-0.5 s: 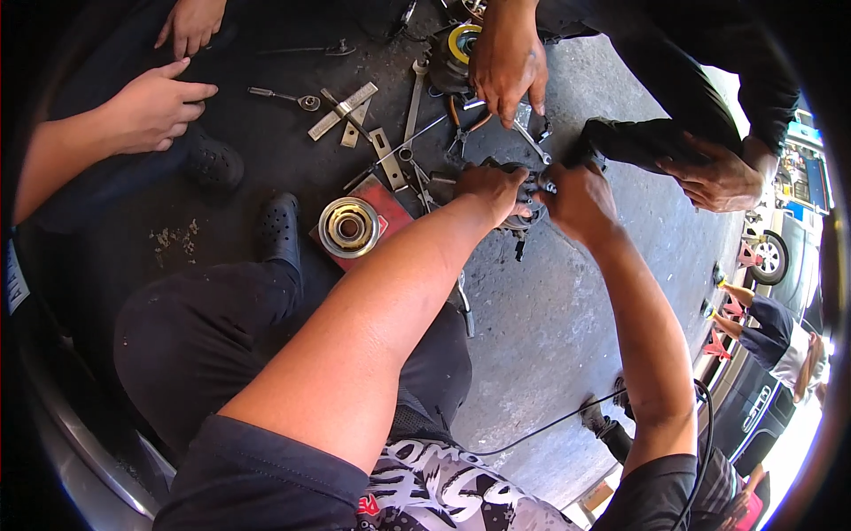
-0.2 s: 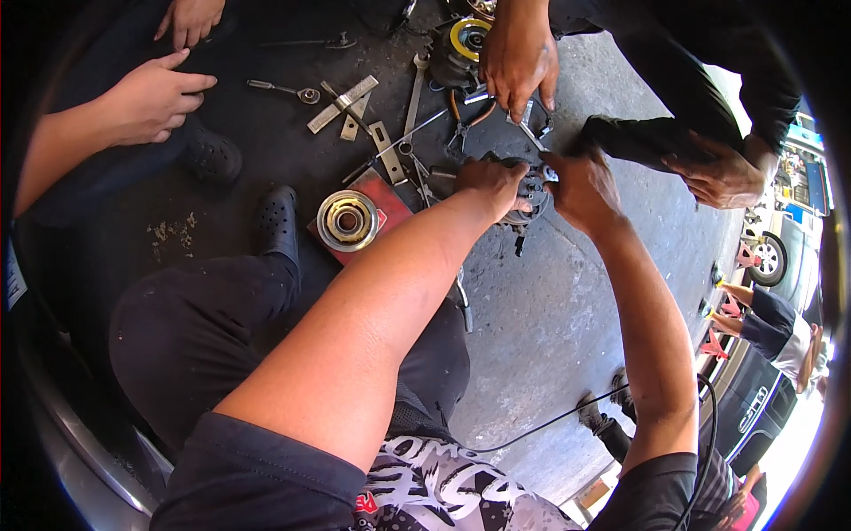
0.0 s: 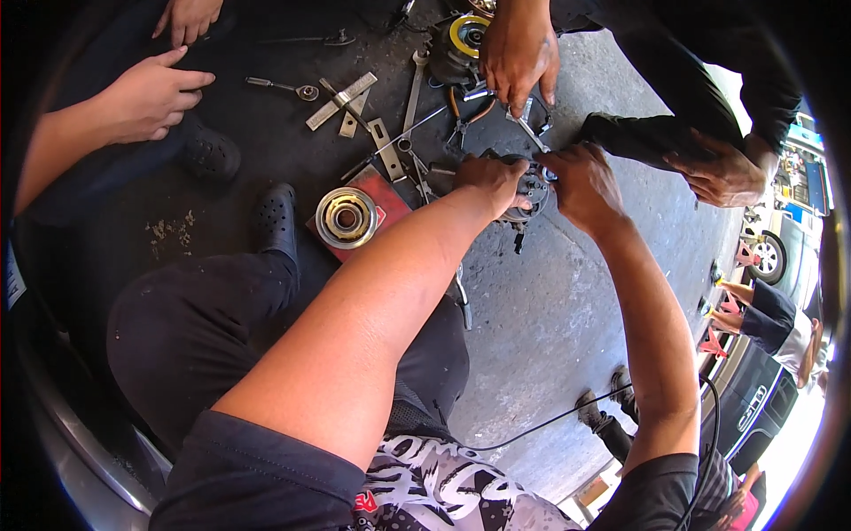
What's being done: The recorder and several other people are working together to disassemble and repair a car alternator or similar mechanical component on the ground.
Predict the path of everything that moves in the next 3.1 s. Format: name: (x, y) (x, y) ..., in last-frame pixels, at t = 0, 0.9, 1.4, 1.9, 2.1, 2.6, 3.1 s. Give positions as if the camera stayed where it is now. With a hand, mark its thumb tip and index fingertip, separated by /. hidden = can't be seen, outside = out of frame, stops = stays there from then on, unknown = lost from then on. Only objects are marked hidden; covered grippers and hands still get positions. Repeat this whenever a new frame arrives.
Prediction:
small chrome socket wrench: (549, 174) (551, 175) (551, 174) (551, 178) (549, 171) (552, 173) (552, 194)
right hand: (549, 185)/(546, 161) (542, 185)/(549, 162) (545, 180)/(552, 168) (547, 184)/(555, 171) (538, 173)/(547, 161) (550, 184)/(549, 160) (552, 204)/(548, 184)

